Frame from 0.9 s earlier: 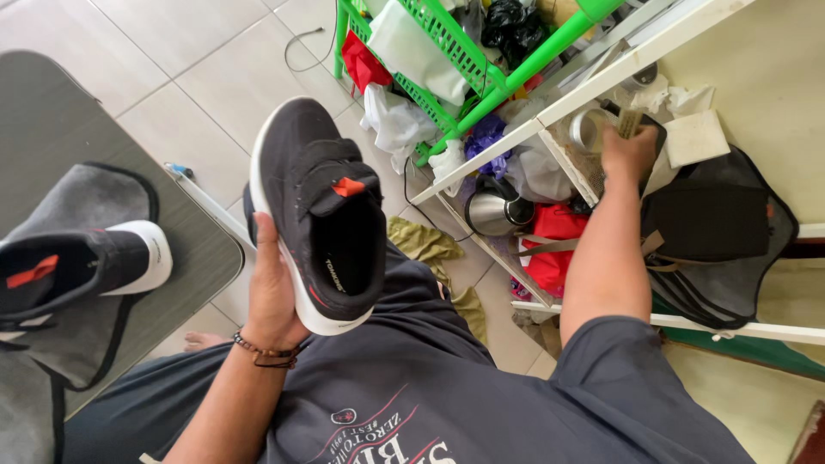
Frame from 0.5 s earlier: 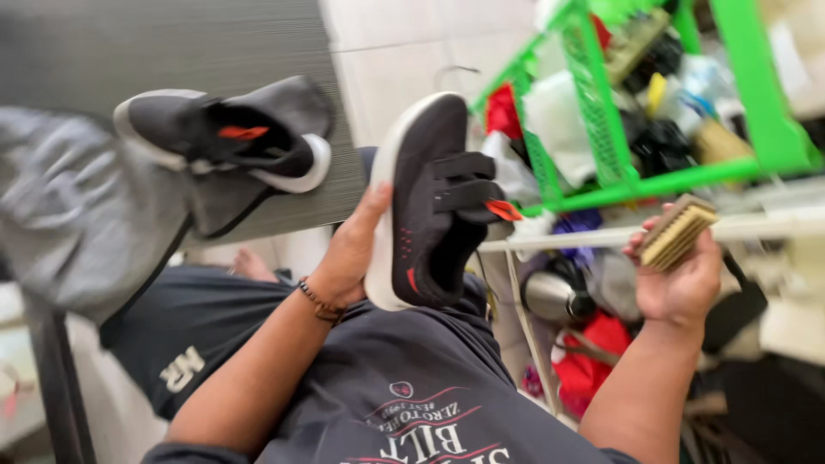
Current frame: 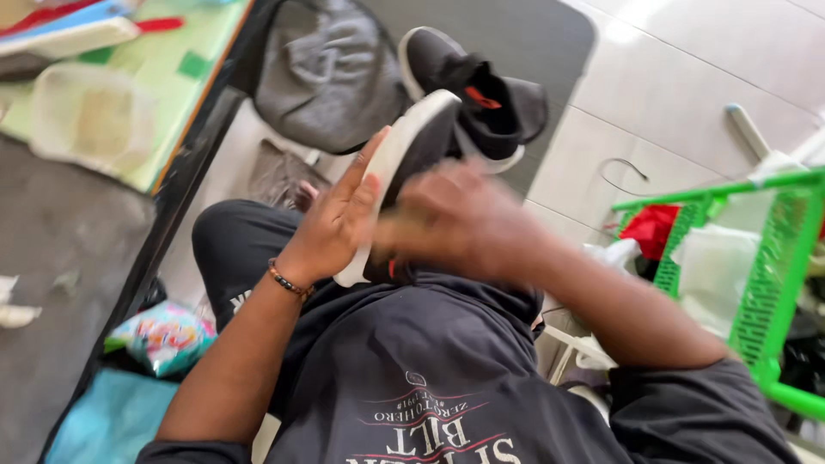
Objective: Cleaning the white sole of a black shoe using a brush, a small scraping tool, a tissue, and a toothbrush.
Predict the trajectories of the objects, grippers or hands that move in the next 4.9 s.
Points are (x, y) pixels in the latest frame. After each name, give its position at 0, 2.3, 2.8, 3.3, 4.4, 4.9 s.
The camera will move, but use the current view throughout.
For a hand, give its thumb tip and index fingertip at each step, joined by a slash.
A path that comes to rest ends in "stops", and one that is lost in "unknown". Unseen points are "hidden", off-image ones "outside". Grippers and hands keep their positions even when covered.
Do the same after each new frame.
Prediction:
black sneaker with white sole: (406, 161) (379, 233) (393, 248) (402, 263) (329, 257) (345, 242)
wooden shoe brush: (402, 235) (372, 320) (375, 344) (539, 132) (391, 308) (335, 318)
left hand: (375, 188)/(384, 140) (348, 231)/(359, 197) (364, 238)/(381, 201) (380, 244)/(396, 209) (326, 340)/(309, 235) (354, 326)/(353, 291)
right hand: (413, 240)/(377, 235) (401, 293)/(423, 278) (444, 251)/(478, 246) (552, 137)/(549, 100) (420, 332)/(386, 287) (380, 248)/(355, 280)

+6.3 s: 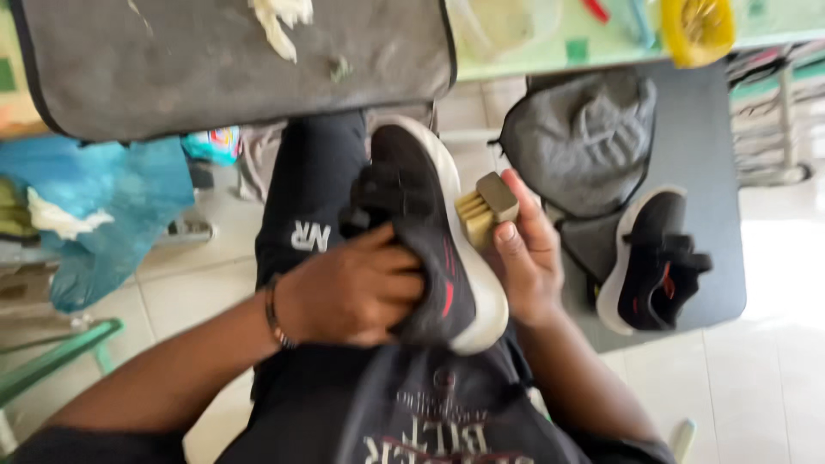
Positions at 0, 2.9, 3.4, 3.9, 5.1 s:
black sneaker with white sole: (425, 238) (328, 243) (338, 245) (325, 225) (251, 173)
wooden shoe brush: (487, 208) (582, 179) stops
left hand: (423, 347)/(394, 324) (331, 331)/(322, 261) (339, 320)/(335, 246) (326, 319)/(317, 250) (292, 211)/(327, 187)

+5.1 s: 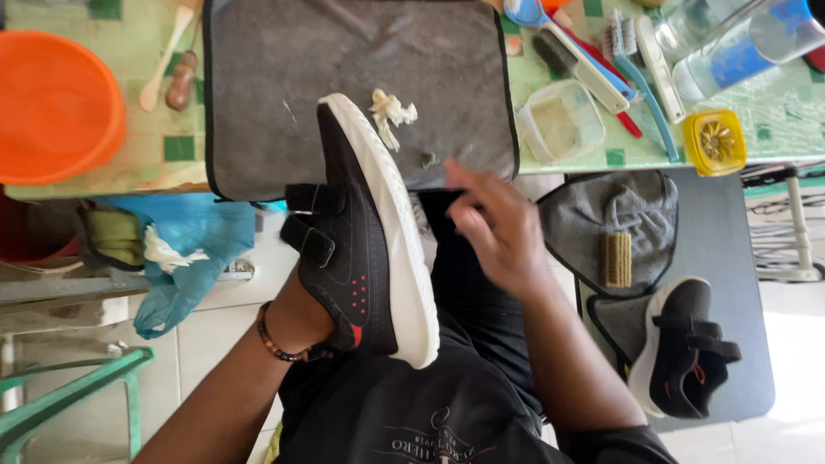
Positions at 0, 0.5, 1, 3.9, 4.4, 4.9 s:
black sneaker with white sole: (367, 238) (360, 143) (389, 232) (431, 330) (432, 313) (431, 326)
small gray-green scouring scrap: (429, 160) (502, 143) (577, 125) hidden (454, 307) (457, 295)
left hand: (397, 272)/(421, 254) (325, 152)/(374, 141) (374, 279)/(378, 282) (437, 339)/(435, 334) (430, 331)/(453, 324) (403, 329)/(417, 328)
right hand: (462, 224)/(441, 187) (491, 173)/(492, 172) (589, 126)/(589, 125) (470, 343)/(458, 344) (465, 320)/(457, 319) (467, 301)/(465, 297)

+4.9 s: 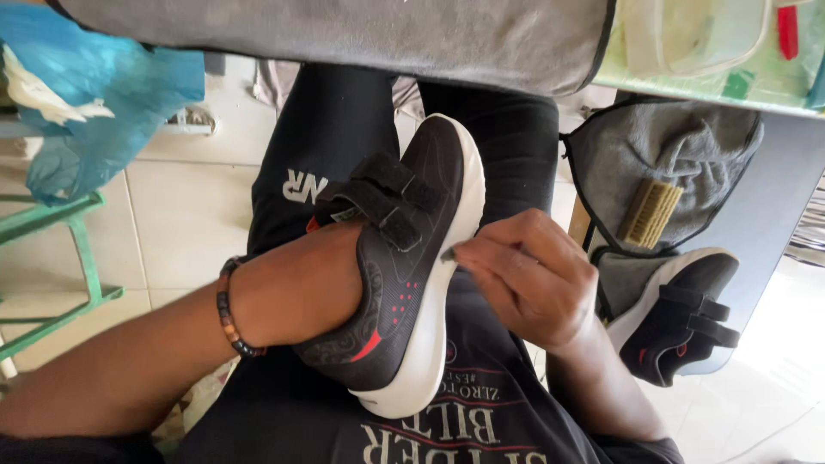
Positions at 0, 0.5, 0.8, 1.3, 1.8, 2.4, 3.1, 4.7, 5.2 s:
black sneaker with white sole: (406, 264) (412, 263) (422, 283) (426, 282) (434, 283) (436, 279) (447, 305) (424, 282) (427, 276)
small gray-green scouring scrap: (447, 255) (458, 244) (517, 228) (487, 277) (531, 241) (534, 247) (571, 188) hidden (438, 390)
left hand: (371, 262)/(389, 265) (384, 266)/(408, 266) (402, 308)/(425, 310) (404, 305)/(428, 309) (405, 307)/(426, 320) (403, 304)/(423, 318) (411, 334)/(426, 347) (400, 284)/(396, 305) (384, 267)/(385, 280)
right hand: (460, 275)/(458, 267) (468, 266)/(466, 261) (525, 226)/(525, 225) (508, 268)/(513, 265) (549, 233)/(537, 237) (538, 254)/(550, 244) (578, 191)/(571, 195) (447, 380)/(436, 362) (474, 389)/(446, 365)

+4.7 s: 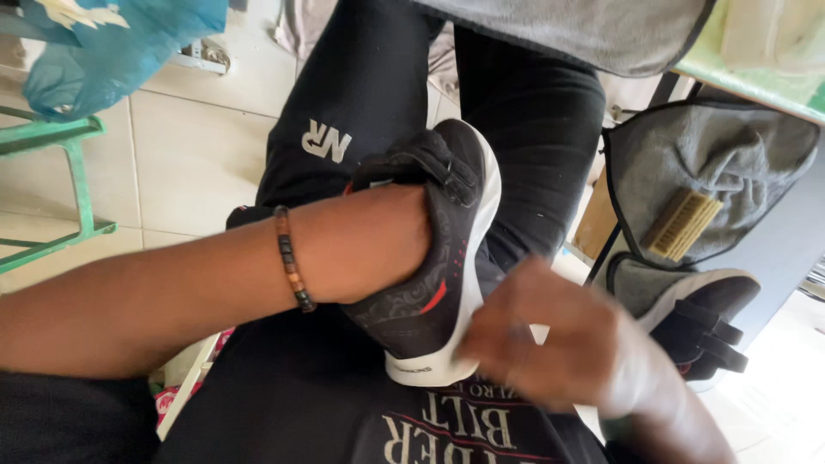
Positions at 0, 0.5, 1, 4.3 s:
black sneaker with white sole: (441, 251) (445, 245) (444, 241) (396, 198)
left hand: (416, 249)/(409, 271) (400, 230)/(400, 244) (416, 247)/(418, 267) (384, 219)/(411, 200)
right hand: (478, 359)/(465, 338) (509, 372)/(475, 342) (518, 377)/(482, 353) (441, 343)/(427, 317)

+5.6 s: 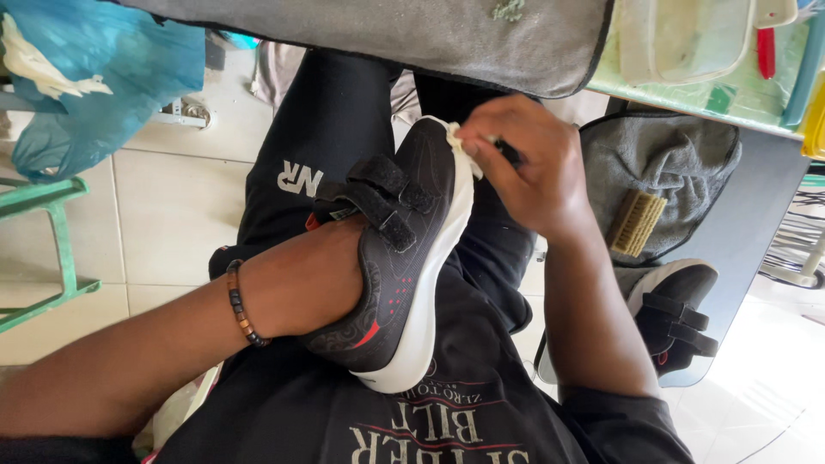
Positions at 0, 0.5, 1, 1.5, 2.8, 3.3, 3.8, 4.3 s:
black sneaker with white sole: (400, 258) (408, 264) (400, 262) (394, 255) (322, 236) (262, 139) (307, 105) (360, 117)
small gray-green scouring scrap: (509, 10) (509, 10) (509, 10) (509, 10) (509, 10) (522, 52) (535, 97) (754, 46)
crumpled white tissue: (460, 142) (477, 136) (488, 169) (417, 313) (455, 67) outside stops
left hand: (388, 284)/(414, 281) (383, 270)/(404, 269) (387, 280)/(415, 279) (372, 289)/(398, 281) (359, 268)/(351, 220) (311, 253)/(324, 221) (341, 178)/(336, 175) (369, 183)/(373, 160)
right hand: (468, 143)/(461, 145) (491, 141)/(485, 145) (502, 177)/(494, 180) (422, 320)/(416, 316) (465, 68)/(489, 68) (522, 6)/outside (554, 96)/(546, 107) (735, 74)/(739, 44)

